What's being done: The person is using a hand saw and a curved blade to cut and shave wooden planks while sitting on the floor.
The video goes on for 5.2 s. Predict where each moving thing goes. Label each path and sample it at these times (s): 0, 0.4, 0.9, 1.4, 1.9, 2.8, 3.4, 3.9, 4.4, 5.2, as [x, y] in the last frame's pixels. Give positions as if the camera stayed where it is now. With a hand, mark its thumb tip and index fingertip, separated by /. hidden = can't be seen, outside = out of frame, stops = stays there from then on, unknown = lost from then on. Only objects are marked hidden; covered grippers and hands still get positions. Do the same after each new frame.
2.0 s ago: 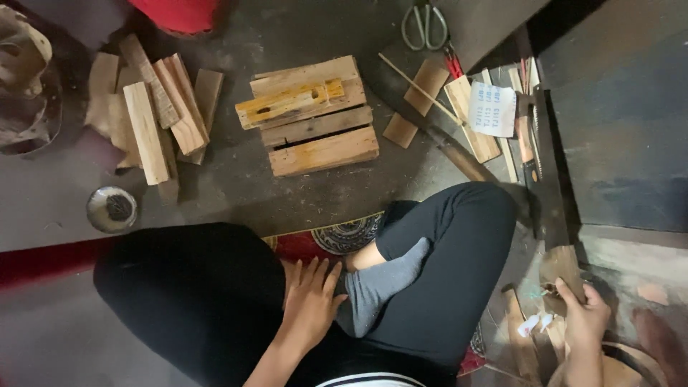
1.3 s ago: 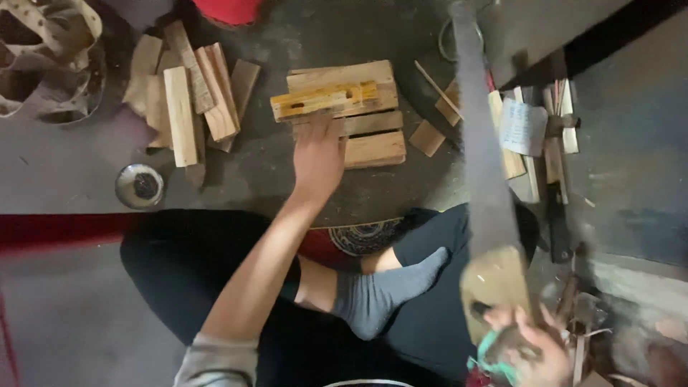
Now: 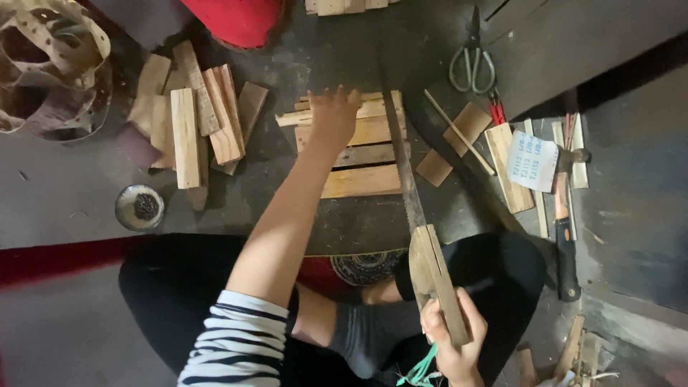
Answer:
hand saw with wooden handle: [410, 188] [395, 191] [395, 189] [394, 196] [390, 199] [387, 199] [390, 199] [392, 199] [383, 199] [395, 193]
right hand: [428, 317]/[430, 312] [422, 320]/[425, 307] [417, 312]/[419, 313] [411, 318]/[414, 319] [395, 312]/[396, 311] [392, 311]/[399, 297] [396, 312]/[399, 304] [398, 317]/[429, 298] [384, 318]/[394, 301] [409, 304]/[406, 305]

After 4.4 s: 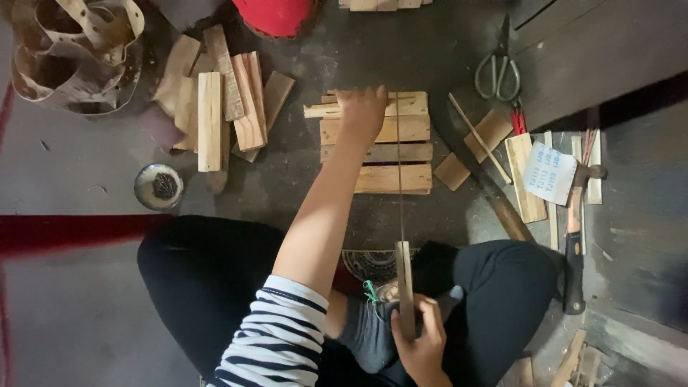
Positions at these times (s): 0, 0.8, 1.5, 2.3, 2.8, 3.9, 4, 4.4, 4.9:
hand saw with wooden handle: [401, 199] [415, 194] [409, 166] [408, 168] [409, 165] [407, 158] [407, 155] [408, 158] [411, 168]
right hand: [394, 317]/[406, 301] [423, 305]/[419, 306] [417, 270]/[415, 271] [415, 274]/[413, 275] [418, 271]/[415, 273] [417, 260]/[414, 266] [417, 260]/[414, 268] [419, 263]/[415, 268] [423, 277]/[419, 283]

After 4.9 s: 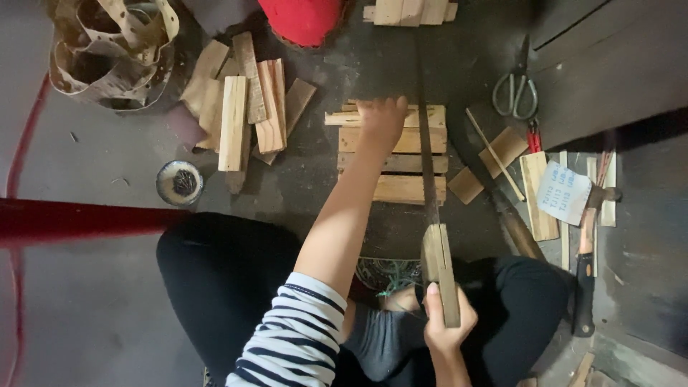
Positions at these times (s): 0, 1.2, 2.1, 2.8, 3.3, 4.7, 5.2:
hand saw with wooden handle: [429, 181] [428, 149] [425, 163] [445, 205] [449, 195] [417, 170] [414, 172]
left hand: [400, 113]/[395, 109] [396, 118]/[394, 112] [398, 113]/[395, 110] [398, 114]/[394, 110] [389, 138]/[399, 110] [389, 129]/[385, 95] [390, 128]/[381, 101]
right hand: [435, 289]/[430, 295] [427, 252]/[423, 262] [425, 264]/[422, 271] [445, 319]/[439, 321] [448, 305]/[443, 306] [415, 272]/[411, 272] [412, 271]/[411, 271]

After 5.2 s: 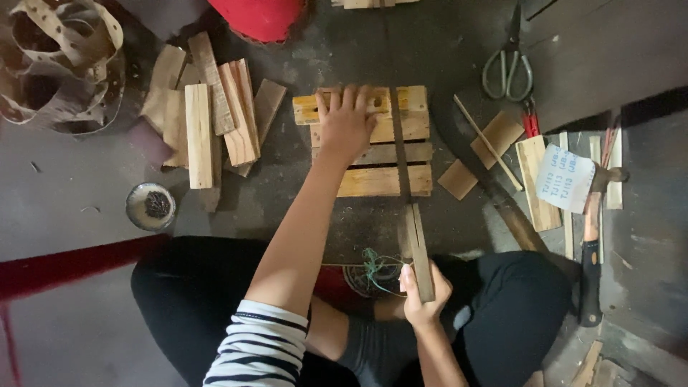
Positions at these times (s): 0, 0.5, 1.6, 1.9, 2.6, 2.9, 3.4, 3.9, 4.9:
right hand: [408, 270]/[406, 270] [404, 264]/[403, 282] [392, 257]/[391, 280] [393, 257]/[394, 281] [394, 252]/[396, 277] [392, 257]/[395, 271] [389, 255]/[391, 259] [390, 263]/[391, 276] [392, 250]/[394, 263]

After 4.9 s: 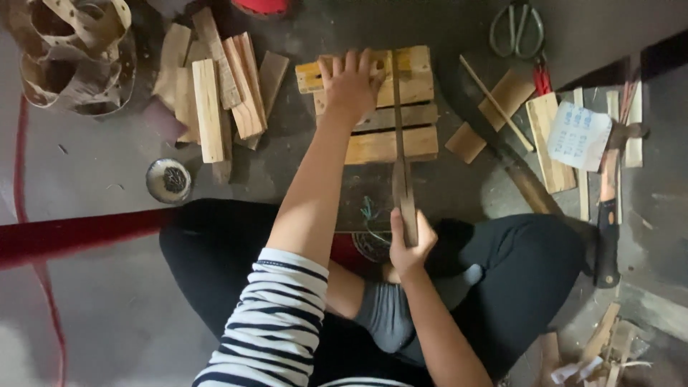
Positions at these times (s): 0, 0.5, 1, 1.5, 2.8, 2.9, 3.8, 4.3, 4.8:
hand saw with wooden handle: [399, 124] [401, 133] [399, 125] [435, 138] [401, 134] [401, 135] [396, 120] [397, 132] [394, 125]
right hand: [395, 215]/[399, 229] [396, 225]/[398, 236] [397, 223]/[397, 229] [429, 239]/[413, 253] [409, 243]/[403, 241] [406, 242]/[402, 243] [398, 219]/[396, 241] [400, 227]/[395, 246] [390, 221]/[391, 241]

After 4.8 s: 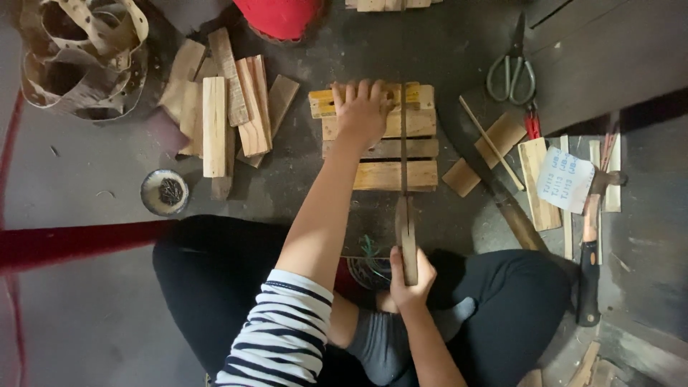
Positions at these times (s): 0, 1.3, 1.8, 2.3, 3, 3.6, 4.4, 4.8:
hand saw with wooden handle: [404, 156] [405, 151] [406, 162] [407, 158] [406, 162] [406, 150] [406, 130] [410, 130]
right hand: [395, 247]/[395, 268] [403, 241]/[400, 264] [403, 248]/[401, 273] [402, 245]/[402, 270] [401, 253]/[403, 277] [402, 240]/[401, 264] [401, 218]/[405, 243] [402, 220]/[405, 243]

